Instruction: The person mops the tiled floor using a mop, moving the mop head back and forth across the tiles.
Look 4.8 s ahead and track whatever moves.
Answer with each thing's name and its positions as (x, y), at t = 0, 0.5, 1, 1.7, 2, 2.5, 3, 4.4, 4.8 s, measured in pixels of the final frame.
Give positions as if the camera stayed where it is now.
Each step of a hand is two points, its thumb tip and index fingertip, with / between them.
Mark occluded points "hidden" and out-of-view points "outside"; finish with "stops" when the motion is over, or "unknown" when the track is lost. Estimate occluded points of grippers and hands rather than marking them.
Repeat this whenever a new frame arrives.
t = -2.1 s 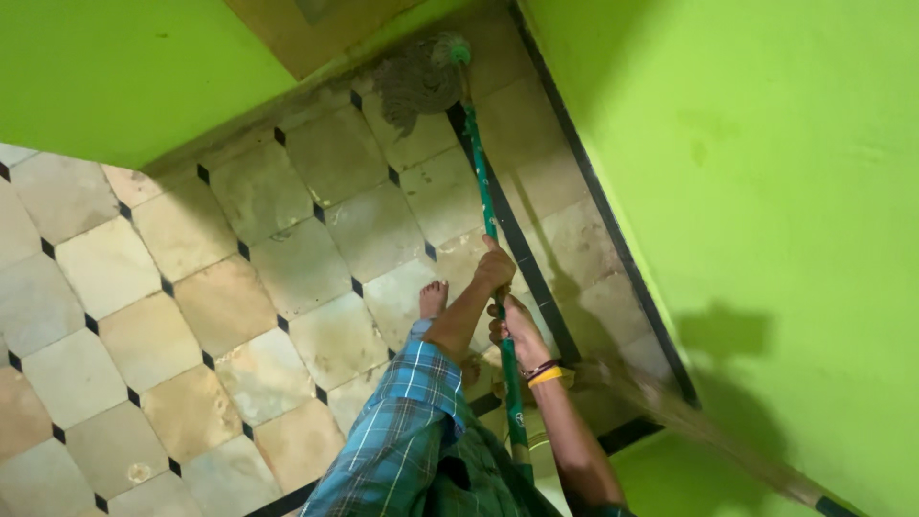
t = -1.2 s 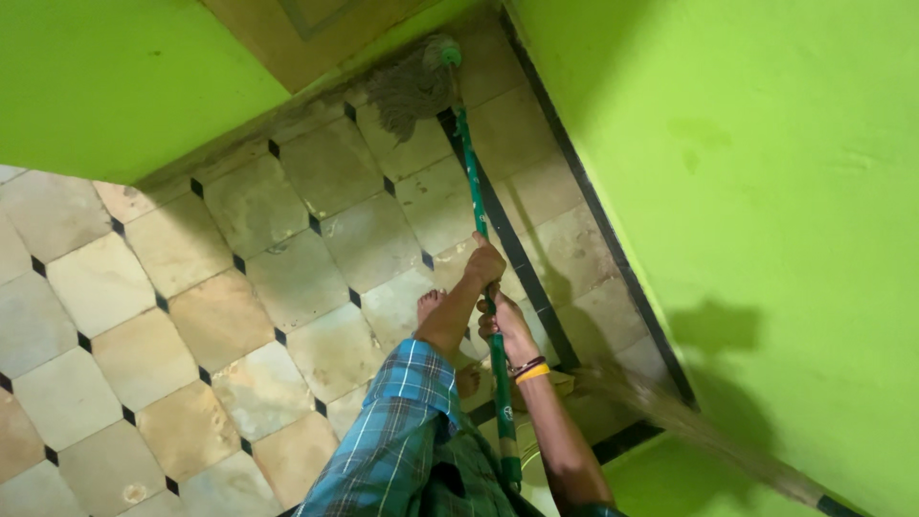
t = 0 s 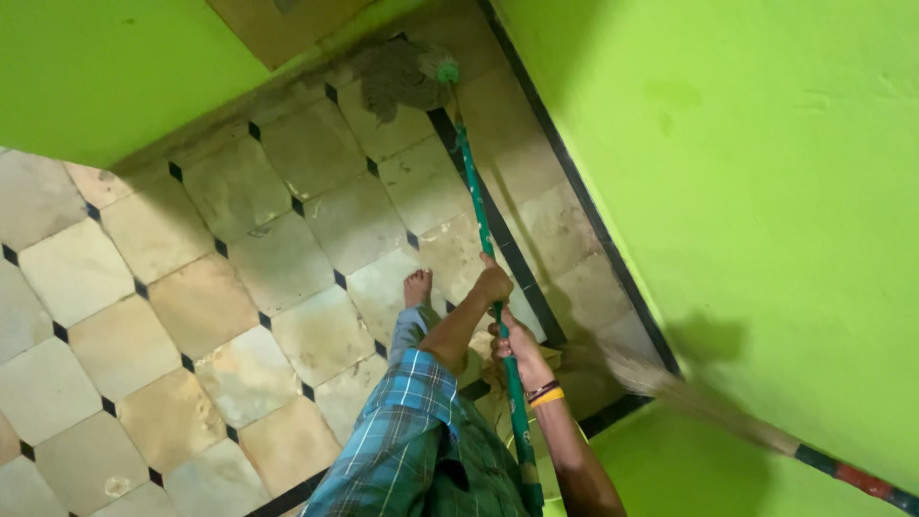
string mop with green handle: (481, 221) (486, 240) (489, 256) (490, 258) (493, 243) (491, 218) (482, 206) (464, 181) (465, 178)
left hand: (506, 284)/(473, 255) (513, 309)/(479, 272) (518, 329)/(484, 290) (521, 336)/(485, 294) (520, 314)/(486, 280) (513, 285)/(480, 252) (507, 274)/(476, 240) (486, 246)/(455, 213) (485, 245)/(456, 211)
right hand: (503, 309)/(494, 315) (511, 333)/(507, 344) (516, 349)/(509, 366) (516, 357)/(510, 371) (517, 340)/(510, 355) (510, 309)/(502, 315) (503, 299)/(496, 303) (479, 268)/(471, 279) (480, 264)/(474, 277)

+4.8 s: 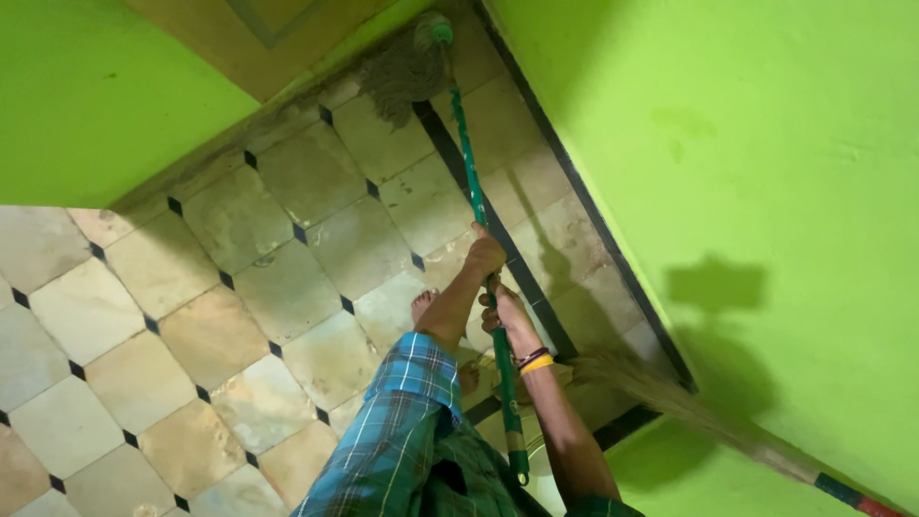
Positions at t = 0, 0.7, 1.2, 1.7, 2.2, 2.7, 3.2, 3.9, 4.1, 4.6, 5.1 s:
string mop with green handle: (475, 192) (486, 213) (489, 236) (491, 252) (495, 262) (493, 272) (498, 281) (497, 261) (497, 256) (494, 231) (484, 208)
left hand: (497, 257)/(466, 224) (508, 283)/(476, 244) (510, 306)/(480, 266) (514, 323)/(482, 281) (520, 333)/(487, 289) (515, 350)/(508, 321) (524, 359)/(500, 319) (526, 338)/(494, 294) (527, 330)/(493, 284) (515, 295)/(484, 265) (506, 269)/(474, 241)
right hand: (494, 277)/(489, 290) (507, 301)/(498, 310) (510, 324)/(496, 327) (512, 340)/(503, 351) (517, 352)/(506, 356) (516, 361)/(507, 370) (522, 374)/(517, 391) (521, 354)/(513, 369) (521, 346)/(512, 356) (514, 321)/(505, 328) (501, 292)/(494, 301)

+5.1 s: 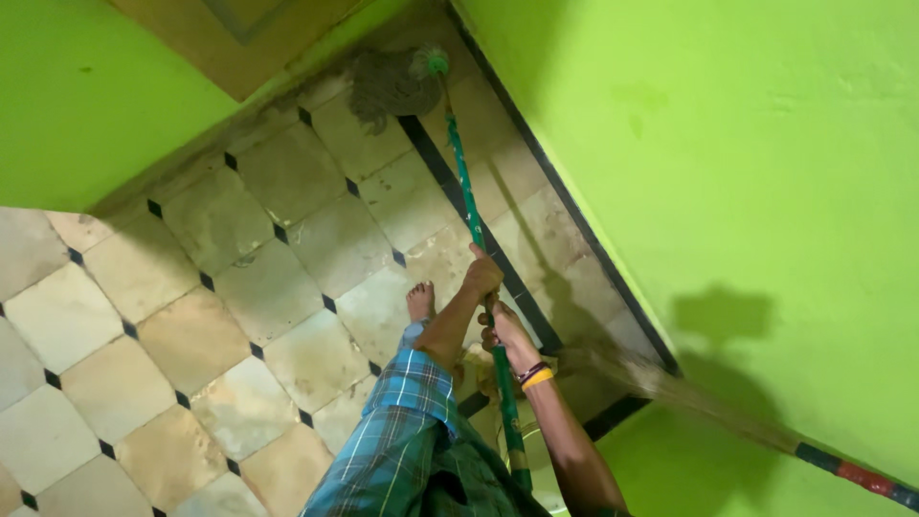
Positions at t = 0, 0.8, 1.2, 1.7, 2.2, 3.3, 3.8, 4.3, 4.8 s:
string mop with green handle: (472, 214) (451, 193) (446, 178) (450, 174) (467, 192) (487, 172) (491, 180) (497, 188) (507, 207)
left hand: (496, 274)/(464, 246) (469, 250)/(441, 220) (463, 231)/(437, 205) (467, 224)/(442, 196) (485, 250)/(459, 214) (514, 211)/(511, 192) (522, 214)/(511, 209) (529, 225)/(517, 219) (538, 241)/(525, 235)
right hand: (491, 299)/(484, 308) (461, 271)/(457, 287) (459, 255)/(455, 271) (465, 252)/(459, 265) (485, 270)/(478, 286) (495, 261)/(499, 258) (519, 256)/(516, 264) (518, 264)/(518, 277) (525, 283)/(524, 296)

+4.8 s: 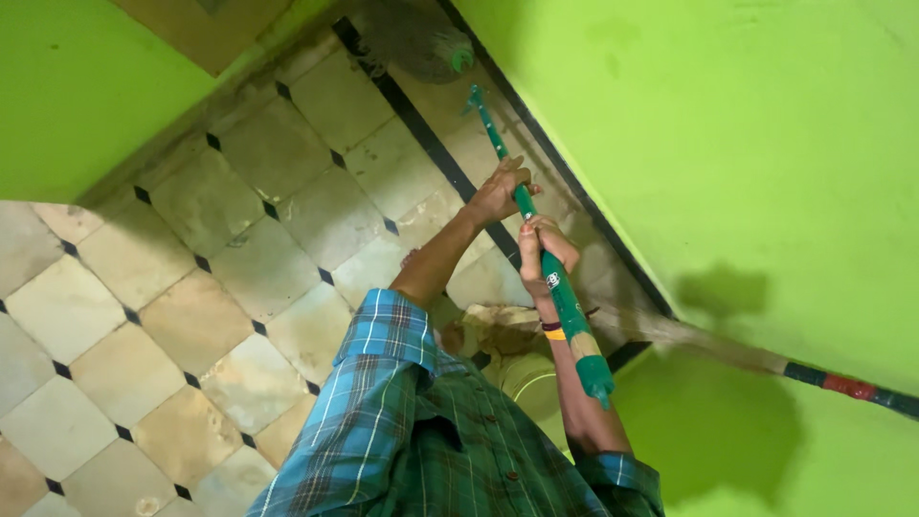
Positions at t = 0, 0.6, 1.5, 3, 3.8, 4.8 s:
string mop with green handle: (503, 157) (513, 190) (525, 208) (538, 229) (524, 259) (516, 249)
left hand: (538, 194)/(525, 188) (541, 235)/(533, 227) (538, 265)/(551, 256) (557, 287)/(562, 266) (538, 307)/(546, 297) (536, 301)/(538, 281)
right hand: (526, 228)/(526, 243) (546, 279)/(541, 285) (593, 317)/(574, 332) (616, 345)/(597, 361) (589, 381)/(573, 391) (588, 355)/(574, 370)

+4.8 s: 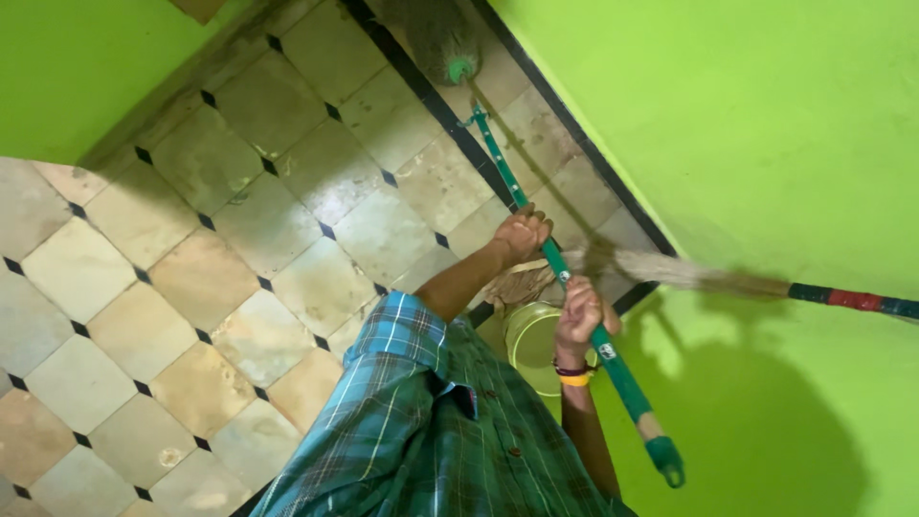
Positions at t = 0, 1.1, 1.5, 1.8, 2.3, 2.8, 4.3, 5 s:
string mop with green handle: (517, 195) (523, 185) (532, 176) (535, 185) (542, 215) (546, 197) (525, 188) (500, 209)
left hand: (540, 252)/(541, 231) (556, 231)/(549, 229) (561, 225)/(555, 218) (554, 240)/(554, 225) (561, 278)/(567, 254) (566, 257)/(572, 240) (549, 229)/(539, 224) (528, 249)/(521, 241)
right hand: (591, 298)/(576, 314) (533, 293)/(536, 309) (555, 285)/(554, 299) (556, 287)/(550, 295) (584, 327)/(566, 339) (586, 306)/(573, 316) (550, 290)/(547, 295) (510, 310)/(522, 328)

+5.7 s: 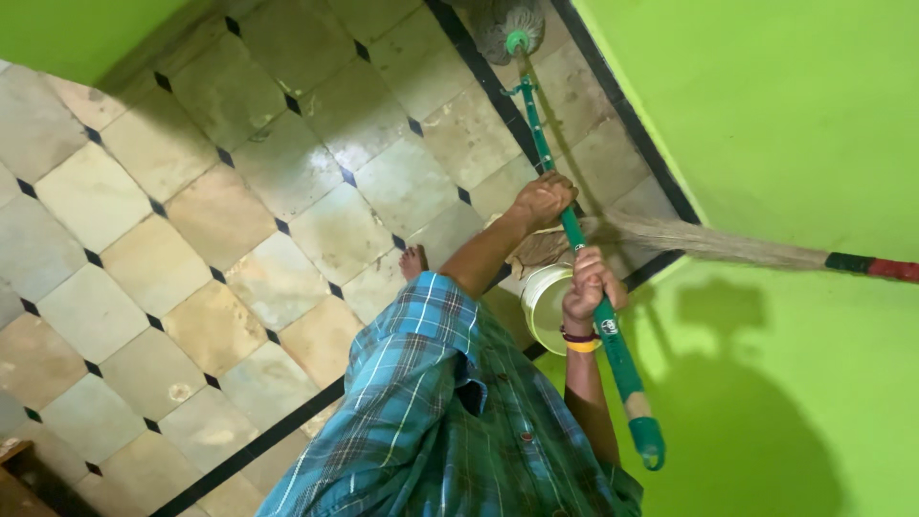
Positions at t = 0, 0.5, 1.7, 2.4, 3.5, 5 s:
string mop with green handle: (549, 167) (528, 194) (507, 208) (505, 209) (479, 214) (441, 241)
left hand: (561, 208)/(568, 199) (550, 232)/(550, 225) (546, 254)/(547, 236) (546, 250)/(550, 231) (523, 243)/(524, 233) (491, 262)/(486, 247)
right hand: (592, 271)/(585, 285) (608, 309)/(599, 322) (622, 317)/(613, 328) (622, 304)/(609, 319) (623, 287)/(606, 298) (592, 276)/(578, 290)

